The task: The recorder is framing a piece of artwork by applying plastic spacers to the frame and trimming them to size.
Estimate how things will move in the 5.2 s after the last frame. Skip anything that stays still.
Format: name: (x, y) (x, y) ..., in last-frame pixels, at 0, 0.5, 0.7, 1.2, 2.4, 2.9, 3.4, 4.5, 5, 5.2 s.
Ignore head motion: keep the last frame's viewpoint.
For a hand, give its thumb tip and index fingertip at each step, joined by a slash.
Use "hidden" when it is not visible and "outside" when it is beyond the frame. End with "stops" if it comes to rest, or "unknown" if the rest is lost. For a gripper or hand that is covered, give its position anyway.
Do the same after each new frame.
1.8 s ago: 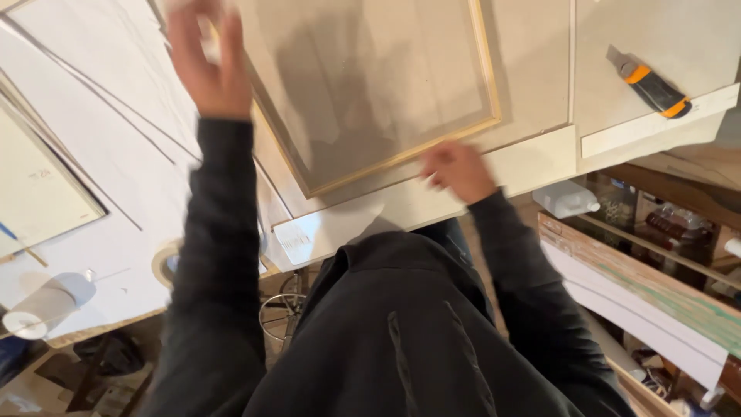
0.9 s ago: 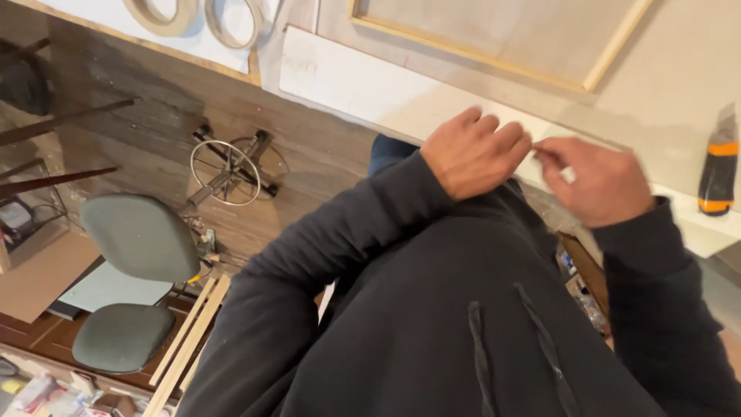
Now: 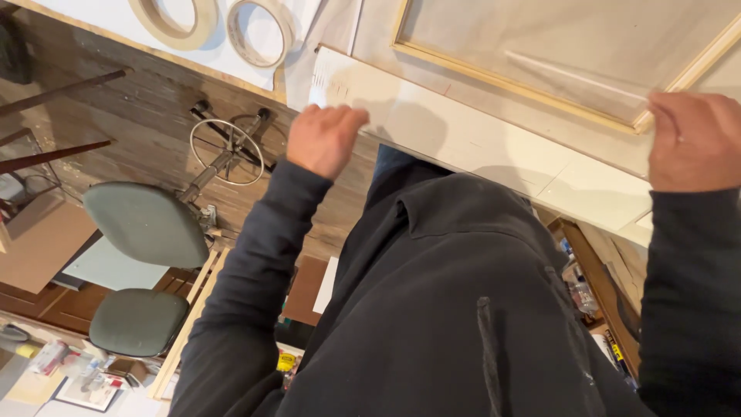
thin white plastic spacer strip: (602, 83) (532, 60) (526, 60) (532, 59) (479, 88) (402, 207) (444, 228) (277, 170) (237, 187) (240, 186)
orange and black utility knife: (718, 229) (718, 229) (718, 229) (718, 229) (718, 229) (709, 214) (503, 264) (420, 237) (390, 248) (367, 251)
left hand: (355, 121)/(364, 119) (396, 150)/(402, 145) (395, 150)/(402, 145) (408, 142)/(413, 134) (367, 26)/outside (428, 197)/(460, 192) (428, 234)/(445, 233) (290, 206)/(288, 198) (315, 203)/(325, 199) (320, 201)/(329, 197)
right hand: (666, 120)/(663, 114) (529, 63)/(528, 61) (529, 61)/(527, 59) (530, 62)/(529, 60) (618, 210)/(626, 212) (690, 219)/(719, 215) (499, 235)/(492, 230) (438, 208)/(432, 209) (417, 227)/(417, 206) (368, 228)/(369, 215)

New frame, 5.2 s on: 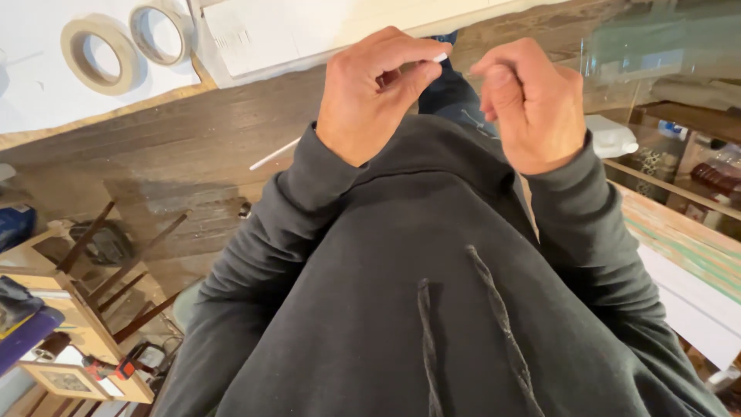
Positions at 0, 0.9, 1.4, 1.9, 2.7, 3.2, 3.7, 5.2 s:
thin white plastic spacer strip: (353, 109) (359, 108) (390, 94) (376, 109) (428, 79) (412, 89) (384, 109) (106, 114)
orange and black utility knife: (509, 93) (474, 85) (454, 80) (457, 76) (507, 83) (513, 78) (513, 89) (687, 253)
left hand: (434, 71)/(441, 52) (430, 82)/(435, 73) (441, 83)/(449, 66) (439, 83)/(446, 74) (449, 101)/(448, 57) (448, 92)/(452, 47) (394, 39)/(407, 32) (106, 61)/(112, 46)
right hand: (496, 64)/(486, 67) (448, 80)/(465, 97) (456, 86)/(476, 101) (461, 79)/(480, 97) (476, 89)/(485, 87) (466, 63)/(483, 68) (473, 73)/(485, 75) (661, 195)/(648, 181)

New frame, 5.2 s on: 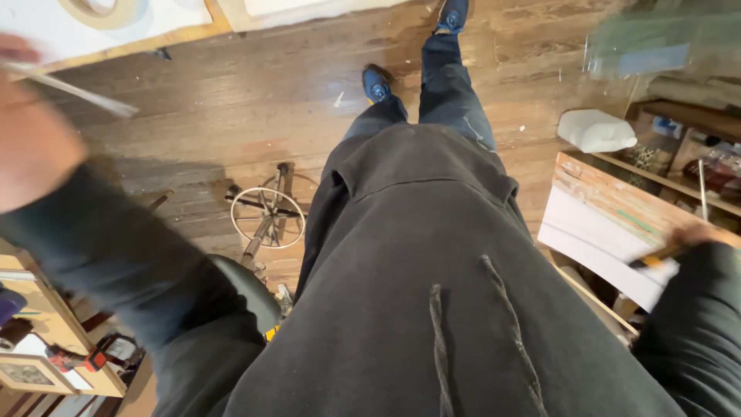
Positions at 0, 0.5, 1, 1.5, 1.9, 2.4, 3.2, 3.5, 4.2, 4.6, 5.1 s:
thin white plastic spacer strip: (70, 88) (373, 102) (398, 96) (363, 105) (352, 90) (344, 66) (327, 50) (327, 48) (323, 38) (345, 70) (407, 31)
orange and black utility knife: (662, 255) (542, 111) (537, 76) (534, 110) (655, 95) (492, 74) (487, 76) (487, 75) (485, 78) (556, 77) (513, 54)
left hand: (69, 27)/(76, 9) (454, 77)/(464, 61) (453, 75)/(470, 46) (446, 59)/(455, 32) (450, 55)/(455, 34) (467, 64)/(468, 50) (467, 82)/(464, 57) (469, 81)/(466, 56) (466, 80)/(461, 60) (451, 61)/(450, 44) (429, 27)/(438, 24)
right hand: (642, 198)/(630, 184) (541, 61)/(526, 59) (501, 69)/(507, 69) (513, 116)/(519, 99) (635, 77)/(644, 83) (502, 54)/(503, 63) (484, 64)/(485, 63) (479, 61)/(483, 62) (478, 64)/(483, 64) (587, 29)/(542, 49) (498, 57)/(516, 7)

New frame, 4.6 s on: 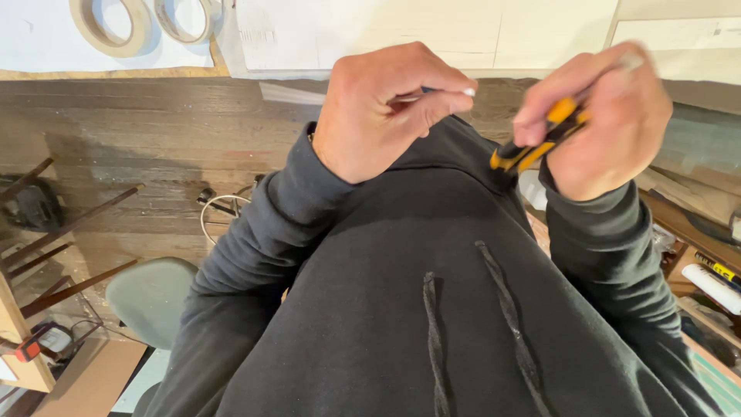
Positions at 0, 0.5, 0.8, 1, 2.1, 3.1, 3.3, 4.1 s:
thin white plastic spacer strip: (370, 98) (426, 71) (425, 70) (424, 70) (421, 74) (421, 74) (422, 77) (407, 96)
orange and black utility knife: (550, 127) (512, 102) (496, 92) (491, 92) (487, 92) (485, 93) stops
left hand: (464, 103)/(465, 89) (447, 71)/(453, 69) (447, 71)/(452, 72) (441, 72)/(449, 71) (441, 70)/(447, 74) (442, 73)/(447, 73) (442, 72)/(448, 73) (441, 77)/(441, 81)
right hand: (578, 93)/(540, 102) (501, 102)/(520, 65) (483, 105)/(497, 58) (480, 106)/(493, 60) (477, 108)/(488, 61) (478, 110)/(487, 63) stops

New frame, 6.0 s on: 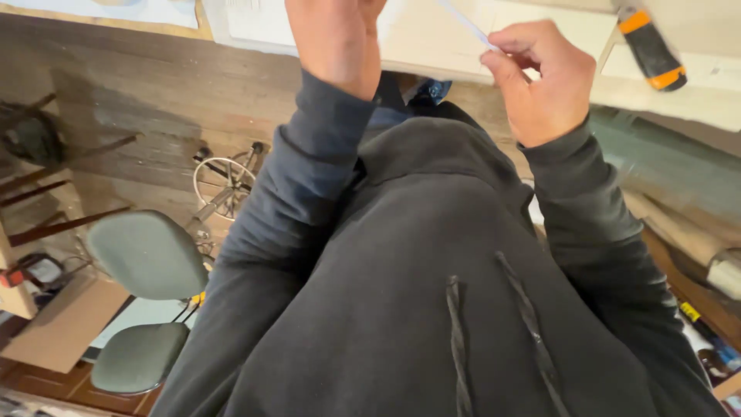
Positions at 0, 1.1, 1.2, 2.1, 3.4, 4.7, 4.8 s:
thin white plastic spacer strip: (457, 17) outside outside outside outside outside outside
right hand: (488, 65)/(500, 49) outside outside outside outside outside outside

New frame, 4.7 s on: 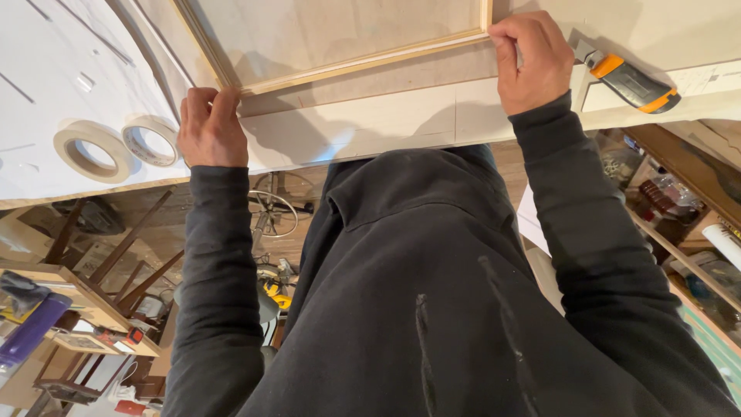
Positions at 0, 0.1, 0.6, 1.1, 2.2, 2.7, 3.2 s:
thin white plastic spacer strip: (394, 52) (392, 55) (395, 50) (370, 55) stops
orange and black utility knife: (628, 81) (628, 81) (628, 81) (628, 81) (519, 85) (484, 83) (482, 82)
left hand: (231, 101)/(236, 98) (231, 102)/(236, 98) (279, 85)/(273, 81) (466, 34)/(466, 24) stops
right hand: (503, 35)/(501, 37) (503, 35)/(500, 37) (499, 28)/(496, 28) (504, 25)/(497, 24) (506, 87)/(535, 67) (472, 95)/(495, 73) (471, 93)/(494, 74)

